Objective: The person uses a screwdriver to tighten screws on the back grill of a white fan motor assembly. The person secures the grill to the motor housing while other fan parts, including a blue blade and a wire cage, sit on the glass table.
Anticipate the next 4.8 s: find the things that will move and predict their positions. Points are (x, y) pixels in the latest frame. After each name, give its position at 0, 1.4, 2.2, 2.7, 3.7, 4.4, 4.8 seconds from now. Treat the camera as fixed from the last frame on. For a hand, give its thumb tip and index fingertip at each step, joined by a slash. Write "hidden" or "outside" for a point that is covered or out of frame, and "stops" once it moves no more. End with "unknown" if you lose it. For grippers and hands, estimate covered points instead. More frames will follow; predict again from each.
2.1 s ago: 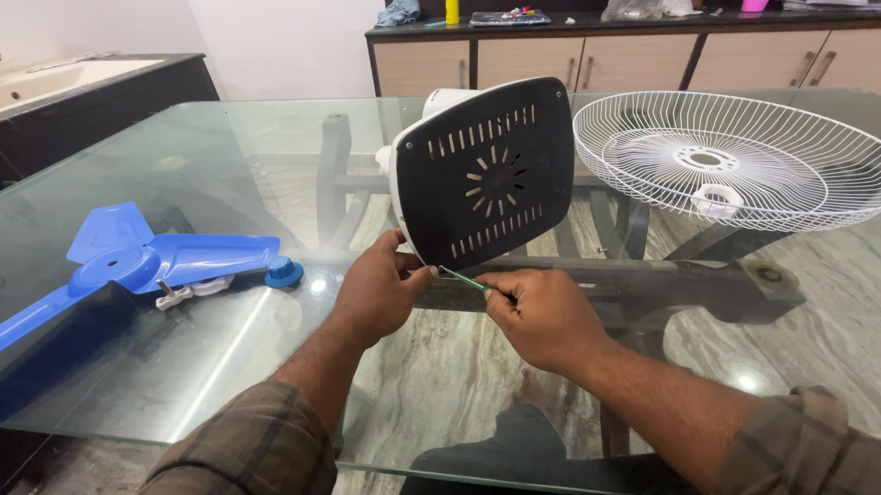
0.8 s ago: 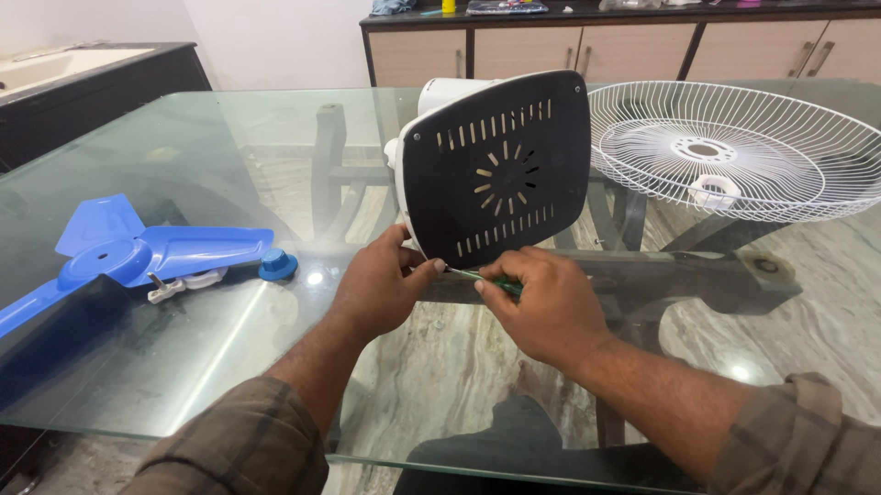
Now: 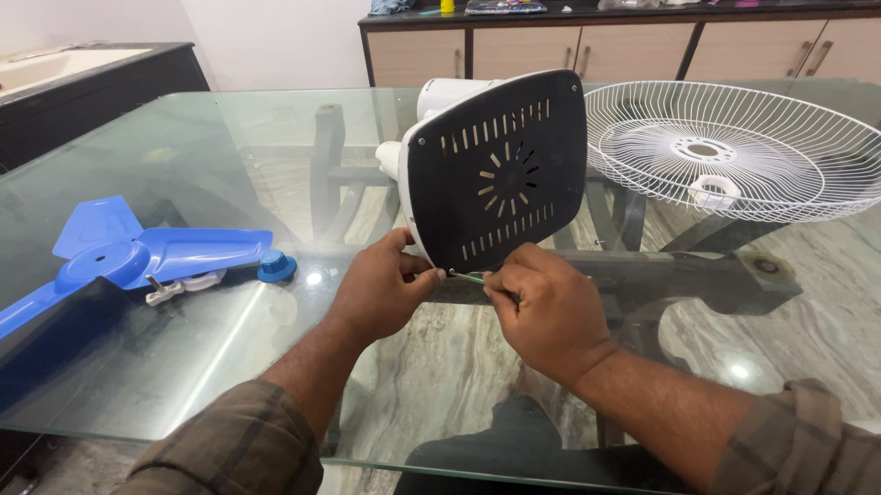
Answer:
white fan body with black slotted base: (501, 173) (492, 172) (484, 175) (481, 176) (505, 190) (482, 185) (480, 182)
green screwdriver: (493, 285) (498, 284) (494, 286) (502, 284) (619, 217) (601, 236) (601, 234)
left hand: (439, 274)/(424, 245) (446, 275)/(424, 251) (444, 266)/(431, 250) (452, 271)/(438, 253) (427, 275)/(434, 254) (411, 265)/(391, 225) (391, 252)/(350, 225)
right hand: (488, 288)/(494, 289) (500, 294)/(499, 291) (500, 291)/(497, 291) (506, 285)/(505, 289) (574, 213)/(620, 205) (570, 236)/(595, 219) (570, 236)/(596, 221)

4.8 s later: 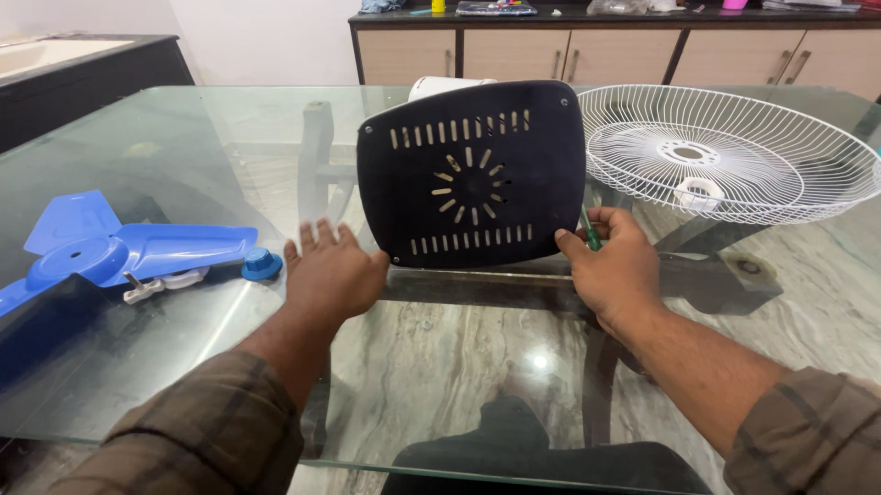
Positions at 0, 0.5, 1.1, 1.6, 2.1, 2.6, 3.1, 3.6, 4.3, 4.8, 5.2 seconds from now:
green screwdriver: (591, 232) (596, 230) (531, 259) (396, 262) (379, 284) (380, 283) (380, 262) (384, 243) (378, 249) (383, 246) (387, 244)
small silver screw: (395, 258) (395, 258) (395, 258) (395, 258) (395, 258) (395, 258) (391, 241) (395, 229) stops
left hand: (379, 250)/(337, 222) (368, 256)/(328, 229) (485, 299)/(470, 259) (390, 278)/(390, 262) (382, 299)/(369, 295) (385, 298)/(371, 301) (377, 277)/(369, 291) (377, 245)/(386, 269) (371, 235)/(382, 261) (390, 236)/(385, 260) (382, 243)/(391, 266)
right hand: (560, 234)/(586, 219) (569, 233)/(594, 219) (523, 252)/(525, 254) (563, 215)/(611, 206) (549, 217)/(559, 210) (547, 219)/(563, 213) (546, 225)/(556, 208) (545, 229)/(550, 208) stops

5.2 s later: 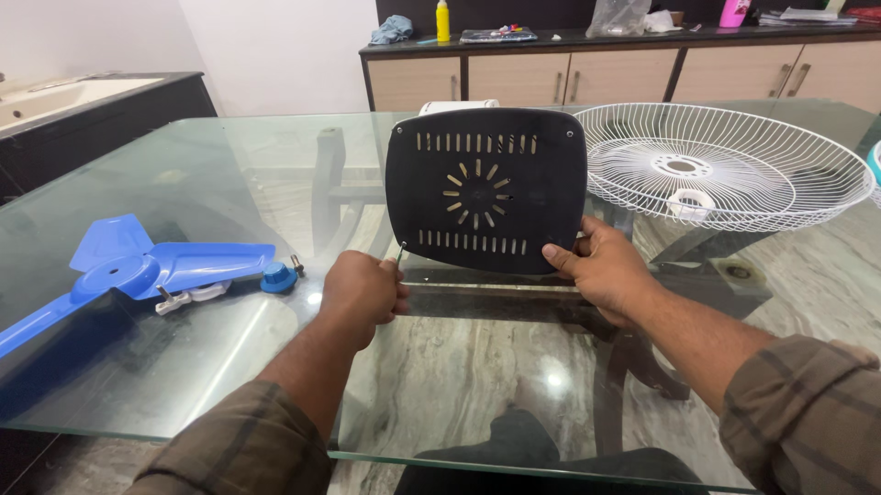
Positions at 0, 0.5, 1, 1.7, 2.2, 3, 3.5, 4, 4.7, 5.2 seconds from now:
green screwdriver: (398, 261) (399, 260) (402, 261) (402, 261) (398, 258) (401, 261) (400, 255) (400, 256) (399, 247) (397, 240)
left hand: (393, 260)/(402, 282) (397, 260)/(405, 274) (398, 267)/(399, 276) (403, 267)/(399, 275) (395, 265)/(390, 269) (401, 272)/(393, 267) (384, 273)/(392, 267) (403, 276)/(393, 279) (410, 249)/(394, 262) (417, 255)/(408, 255)

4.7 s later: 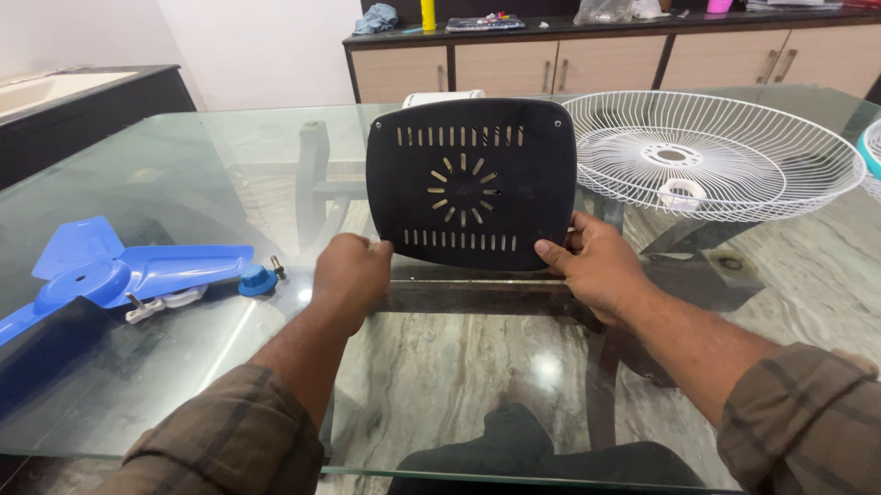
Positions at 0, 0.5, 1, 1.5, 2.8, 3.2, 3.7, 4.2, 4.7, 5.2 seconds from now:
green screwdriver: (381, 243) (379, 237) (392, 232) (398, 235) (403, 243) (403, 242) (403, 241) (402, 246) (291, 264) (288, 272)
left hand: (392, 246)/(377, 259) (399, 252)/(390, 251) (399, 249)/(386, 254) (399, 243)/(390, 263) (405, 244)/(386, 254) (411, 242)/(386, 256) (402, 241)/(388, 262) (402, 252)/(384, 261) (300, 271)/(284, 273) (297, 282)/(274, 272)
right hand: (541, 243)/(540, 227) (548, 240)/(546, 223) (549, 239)/(546, 222) (550, 236)/(549, 222) (551, 237)/(550, 224) (552, 236)/(577, 218) (554, 237)/(577, 218) (554, 238)/(581, 218) (509, 284)/(542, 295) (508, 286)/(535, 296)

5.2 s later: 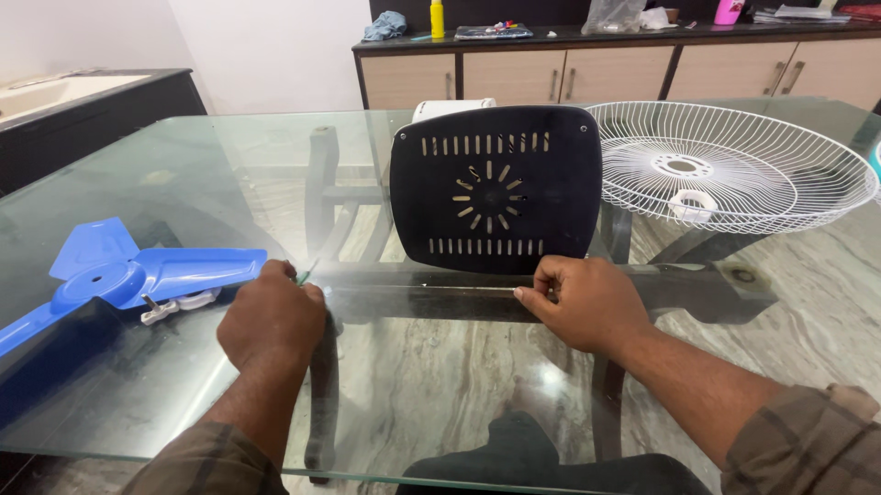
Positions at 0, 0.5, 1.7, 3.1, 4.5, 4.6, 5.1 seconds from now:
white fan body with black slotted base: (491, 191) (491, 191) (491, 191) (480, 195) (458, 168) (460, 172) (498, 182)
green screwdriver: (304, 275) (469, 302) (568, 277) (584, 327) (578, 331) stops
left hand: (314, 285)/(291, 275) (460, 313)/(456, 296) (448, 271)/(392, 237) (412, 248)/(398, 219) (407, 210)/(378, 192) (403, 198)/(380, 182) (465, 225)/(431, 206)
right hand: (522, 295)/(550, 305) (508, 316)/(511, 273) (611, 246)/(598, 253) (562, 267)/(573, 267) (546, 277)/(548, 264) stops

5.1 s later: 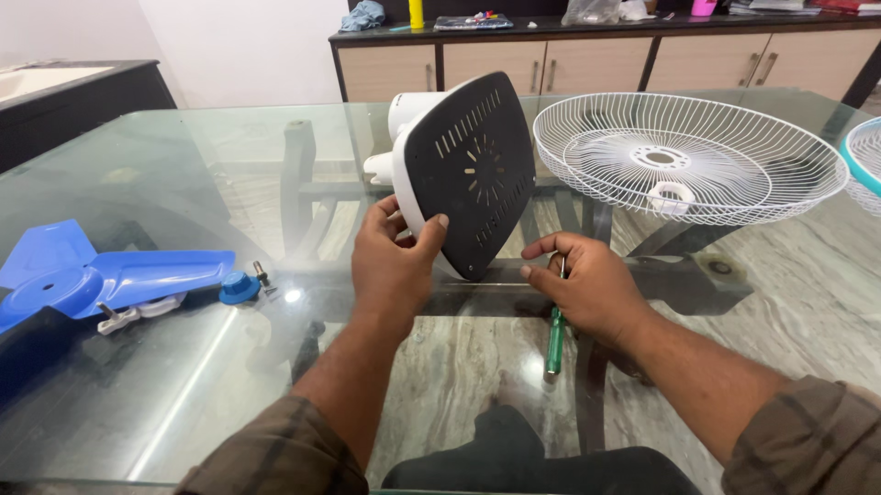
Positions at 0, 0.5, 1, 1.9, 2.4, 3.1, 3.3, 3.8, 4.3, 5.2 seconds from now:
white fan body with black slotted base: (474, 173) (472, 171) (436, 179) (465, 200) (470, 187) (474, 186) (478, 185) (478, 185) (446, 185) (458, 182)
green screwdriver: (556, 327) (542, 319) (546, 316) (548, 313) (547, 318) (538, 301) (526, 287) (578, 278) (567, 272) (563, 279)
left hand: (441, 219)/(407, 200) (450, 251)/(419, 230) (390, 241)/(345, 218) (390, 253)/(376, 208) (399, 238)/(350, 212) (538, 346)/(535, 305) (519, 322)/(509, 300) (419, 260)/(359, 231) (424, 277)/(364, 237) (447, 286)/(441, 285)
right hand: (525, 272)/(528, 261) (522, 266)/(543, 258) (530, 261)/(542, 250) (529, 261)/(544, 247) (519, 266)/(535, 236) (520, 258)/(556, 244) (520, 265)/(516, 239) (591, 237)/(578, 228) (562, 258)/(546, 228) (555, 270)/(537, 233)

